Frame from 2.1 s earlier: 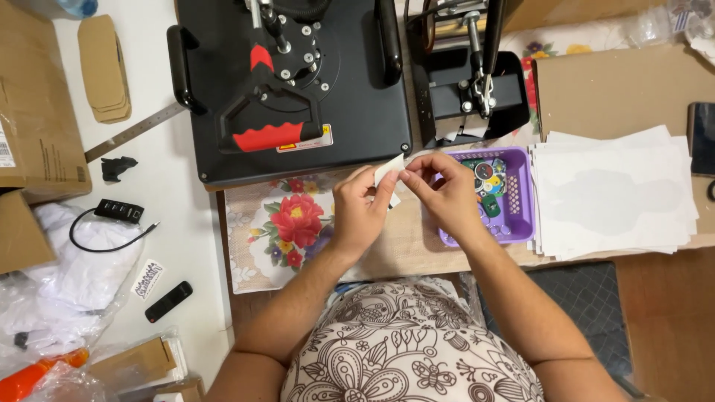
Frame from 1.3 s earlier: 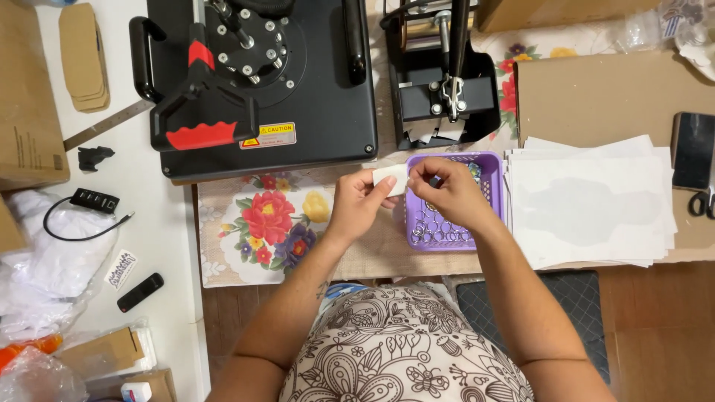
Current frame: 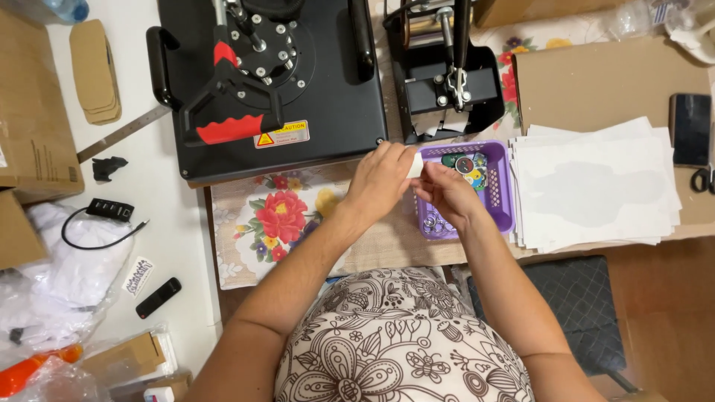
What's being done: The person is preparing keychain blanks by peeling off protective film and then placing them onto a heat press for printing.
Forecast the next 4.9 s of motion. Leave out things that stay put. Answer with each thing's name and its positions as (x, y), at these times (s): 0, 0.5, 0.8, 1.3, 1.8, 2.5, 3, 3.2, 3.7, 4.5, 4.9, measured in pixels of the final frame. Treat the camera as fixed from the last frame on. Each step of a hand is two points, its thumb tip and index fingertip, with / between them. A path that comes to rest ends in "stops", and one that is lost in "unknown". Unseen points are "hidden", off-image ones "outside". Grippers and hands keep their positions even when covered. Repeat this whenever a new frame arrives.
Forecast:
white folded transfer paper: (413, 166) (429, 163) (439, 161) (428, 153) (393, 161) (398, 162) (421, 171) (421, 172) (429, 125) hidden hidden
round black keychain with red-yellow print: hidden hidden hidden (464, 167) (455, 170) (445, 173) (442, 163) stops
left hand: (407, 180)/(412, 152) (431, 168)/(432, 159) (423, 165)/(430, 155) (431, 165)/(435, 137) (400, 172)/(395, 142) (405, 175)/(401, 144) (425, 185)/(419, 143) (423, 185)/(418, 147) (391, 192)/(384, 167) (371, 209)/(361, 192) (372, 201)/(367, 192)
right hand: (428, 163)/(415, 166) (448, 161)/(429, 164) (460, 163)/(442, 161) (467, 171)/(465, 168) (392, 180)/(389, 174) (451, 174)/(454, 170) (436, 185)/(433, 191) (431, 181)/(429, 184) (444, 123)/(444, 129) (411, 191)/(411, 185) (391, 205)/(395, 189)

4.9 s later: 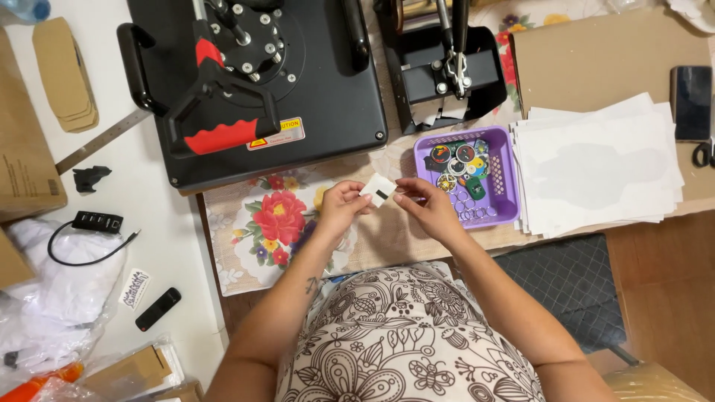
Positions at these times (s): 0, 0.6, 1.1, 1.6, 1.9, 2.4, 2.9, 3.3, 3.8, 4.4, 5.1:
white folded transfer paper: (379, 189) (376, 188) (374, 189) (376, 184) (370, 191) (366, 188) (371, 189) (371, 197) (369, 201) (362, 211) (362, 214)
left hand: (371, 197)/(366, 188) (360, 192)/(366, 185) (356, 182)/(376, 167) (372, 198)/(370, 163) (381, 198)/(375, 181) (388, 197)/(384, 187) (381, 190)/(388, 182) (380, 191)/(391, 195) (377, 196)/(389, 202) (372, 204)/(381, 211) (373, 206)/(382, 212)
right hand: (392, 202)/(395, 185) (396, 197)/(396, 193) (401, 207)/(405, 197) (397, 183)/(398, 158) (384, 197)/(396, 189) (398, 187)/(394, 184) (408, 183)/(398, 189) (412, 192)/(395, 196) (405, 199)/(395, 204) (388, 205)/(386, 208) (386, 208)/(387, 200)

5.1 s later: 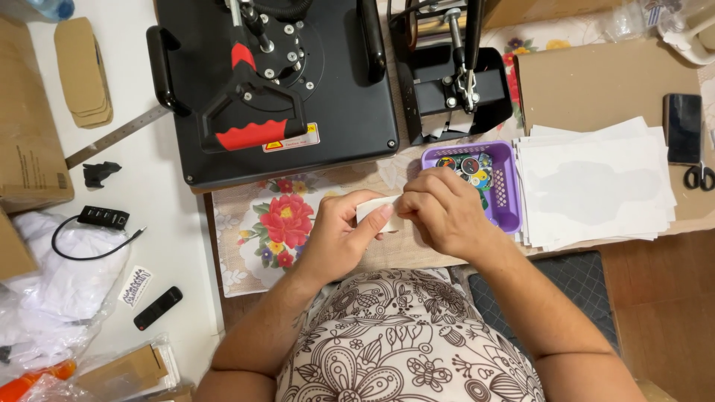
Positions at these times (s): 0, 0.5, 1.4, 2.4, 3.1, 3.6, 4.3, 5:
white folded transfer paper: (379, 213) (376, 208) (377, 192) (380, 206) (407, 183) (411, 186) (415, 190) (418, 202)
left hand: (389, 207)/(398, 213) (385, 203)/(394, 207) (380, 193)/(388, 174) (383, 201)/(389, 193) (421, 203)/(413, 162) (454, 167)/(457, 168) (416, 203)/(415, 179) (424, 218)/(414, 178)
right hand: (401, 209)/(402, 202) (395, 204)/(398, 199) (389, 191)/(400, 187) (410, 202)/(405, 207) (433, 184)/(419, 180) (461, 169)/(449, 170) (460, 180)/(454, 182) (431, 211)/(429, 213)

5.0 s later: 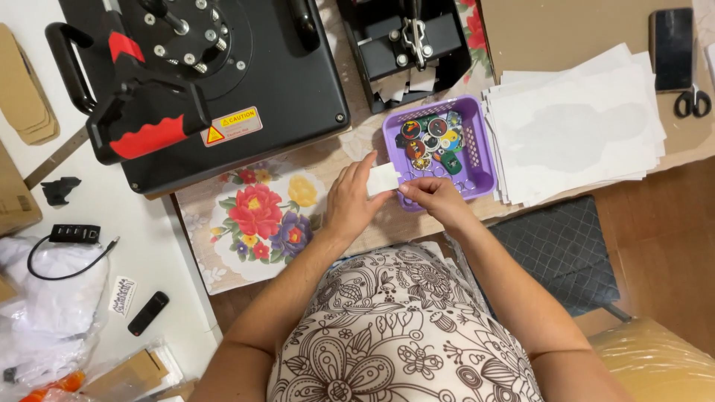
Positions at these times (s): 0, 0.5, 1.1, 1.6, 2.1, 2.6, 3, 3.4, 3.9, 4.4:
white folded transfer paper: (383, 179) (419, 89) (421, 85) hidden hidden hidden hidden hidden hidden hidden
left hand: (391, 195)/(374, 154) (389, 178)/(368, 144) (353, 188)/(335, 162) (352, 188)/(340, 163) (490, 250)/(508, 248) (676, 371)/(703, 361) (601, 401)/(617, 383) outside (129, 216)/(134, 211) (121, 58)/(58, 35)
right hand: (397, 187)/(398, 188) (433, 102)/(435, 110) (439, 70)/(437, 77) (430, 77)/(426, 79) (502, 136)/(496, 133) (543, 141)/(539, 135) (500, 130)/(495, 126) (370, 154)/(364, 149) (147, 158)/(190, 135) (143, 152)/(188, 147)

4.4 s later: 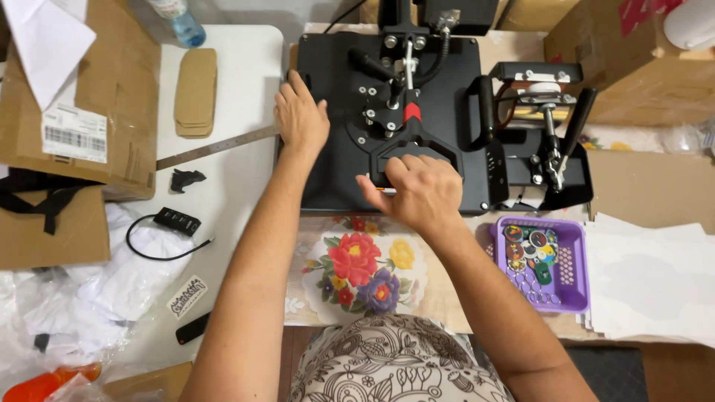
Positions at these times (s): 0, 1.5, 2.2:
left hand: (322, 103)/(294, 75) (307, 107)/(295, 90) (308, 109)/(297, 97)

